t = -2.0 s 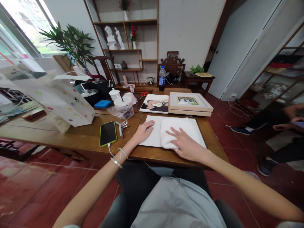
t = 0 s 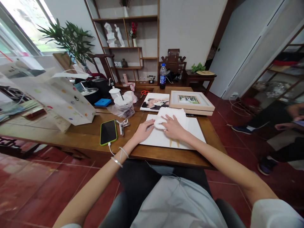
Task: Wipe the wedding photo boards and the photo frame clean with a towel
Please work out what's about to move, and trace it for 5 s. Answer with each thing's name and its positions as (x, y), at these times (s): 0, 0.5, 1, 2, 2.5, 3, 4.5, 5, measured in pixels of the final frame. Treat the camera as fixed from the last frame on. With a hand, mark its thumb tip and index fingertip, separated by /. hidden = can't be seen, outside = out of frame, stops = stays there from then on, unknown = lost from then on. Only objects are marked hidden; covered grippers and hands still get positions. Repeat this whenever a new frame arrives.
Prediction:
white towel: (170, 118) (167, 145) (167, 119) (196, 131) (193, 129) (228, 133) (198, 133) (196, 133)
dark wedding photo board with white back: (172, 132) (172, 132) (172, 132) (177, 131) (178, 127) (202, 92) (146, 140) (145, 129)
left hand: (154, 126)/(158, 123) (154, 127)/(157, 123) (146, 125)/(149, 120) (147, 120)/(148, 120) (140, 114)/(141, 110) (161, 135)/(157, 126) (134, 161)/(132, 155) (137, 150)/(133, 142)
right hand: (166, 130)/(159, 124) (166, 165)/(159, 161) (164, 129)/(159, 125) (189, 149)/(189, 146) (192, 145)/(191, 146) (200, 138)/(206, 139) (201, 142)/(196, 138) (154, 111)/(151, 100)

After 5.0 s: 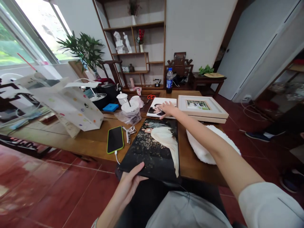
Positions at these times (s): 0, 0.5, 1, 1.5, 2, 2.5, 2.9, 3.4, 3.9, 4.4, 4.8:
dark wedding photo board with white back: (155, 147) (152, 143) (156, 134) (160, 115) (162, 108) (160, 109) (154, 113) (154, 114) (155, 113) (163, 114) (163, 114)
white wedding photo board: (161, 107) (162, 106) (162, 95) (173, 88) (170, 92) (163, 99) (161, 104) (162, 104) stops
left hand: (144, 164)/(139, 153) (147, 160)/(142, 151) (153, 148)/(149, 141) (160, 124)/(156, 123) (163, 112)/(160, 110) (165, 111)/(161, 112) (164, 112)/(158, 113) (162, 114)/(160, 112) stops
right hand: (161, 118)/(158, 106) (162, 114)/(155, 107) (164, 97)/(161, 95) (177, 91)/(171, 89) (173, 94)/(168, 93) (164, 101)/(160, 99) (160, 109)/(157, 106) (163, 113)/(159, 111) (162, 112)/(157, 107) (193, 121)/(190, 105) (193, 120)/(190, 109)

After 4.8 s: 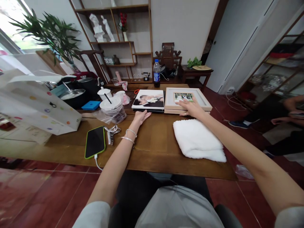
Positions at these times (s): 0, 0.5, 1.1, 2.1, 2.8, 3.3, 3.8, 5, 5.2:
white towel: (198, 140) (198, 140) (198, 140) (198, 140) (233, 123) (194, 132) (188, 133) (189, 124) (188, 125)
light wooden frame with garden wedding photo: (185, 98) (185, 98) (186, 96) (172, 105) (173, 127) (173, 140) stops
left hand: (148, 110)/(146, 109) (147, 111)/(149, 114) (172, 100)/(165, 99) (149, 113)/(149, 108) unknown
right hand: (180, 114)/(176, 103) (192, 96)/(192, 92) (202, 100)/(206, 99) (221, 115)/(212, 105) (243, 132)/(241, 126) (206, 147)/(196, 133) (193, 149)/(187, 151) (198, 137)/(186, 133) (194, 138)/(184, 135)

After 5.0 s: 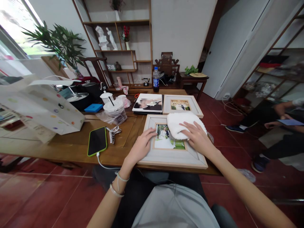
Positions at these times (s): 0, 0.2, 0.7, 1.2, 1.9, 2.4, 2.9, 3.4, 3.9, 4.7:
white towel: (184, 125) (184, 126) (183, 124) (182, 144) (190, 114) (184, 137) (182, 128) (177, 129) (180, 142) (173, 140)
left hand: (148, 141)/(159, 134) (150, 140)/(158, 134) (150, 132)/(155, 125) (147, 134)/(155, 124) (152, 132)/(156, 126) (152, 132)/(155, 126) (147, 134)/(155, 126) stops
right hand: (192, 136)/(181, 132) (188, 137)/(180, 134) (186, 136)/(176, 133) (187, 160)/(174, 156) (192, 127)/(181, 124) (186, 152)/(175, 148) (184, 141)/(174, 133) (177, 144)/(166, 139) (182, 161)/(169, 152) (171, 156)/(161, 151)

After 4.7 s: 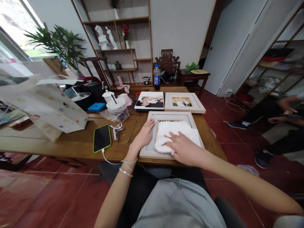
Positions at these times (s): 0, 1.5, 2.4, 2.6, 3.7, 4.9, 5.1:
white towel: (176, 136) (202, 132) (185, 114) (191, 115) (185, 138) (183, 127) (185, 114)
right hand: (174, 151)/(164, 146) (203, 132)/(197, 131) (189, 121)/(178, 121) (197, 123)/(185, 122) (191, 156)/(175, 147) (185, 141)/(174, 133) (184, 125)/(176, 118)

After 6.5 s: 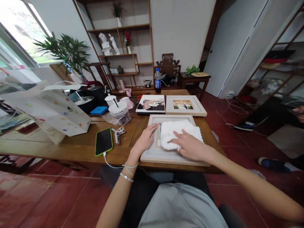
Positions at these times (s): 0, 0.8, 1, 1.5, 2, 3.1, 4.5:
white towel: (179, 135) (181, 116) (174, 124) (180, 141) (162, 115) (175, 122) (171, 141)
left hand: (151, 134)/(160, 126) (157, 131)/(159, 125) (156, 130)/(158, 125) (156, 130)/(158, 125) (155, 132)/(160, 126) stops
right hand: (181, 148)/(169, 143) (179, 127)/(171, 120) (173, 136)/(163, 132) (186, 147)/(172, 142) (165, 122)/(156, 120) (175, 131)/(165, 128) (180, 146)/(171, 148)

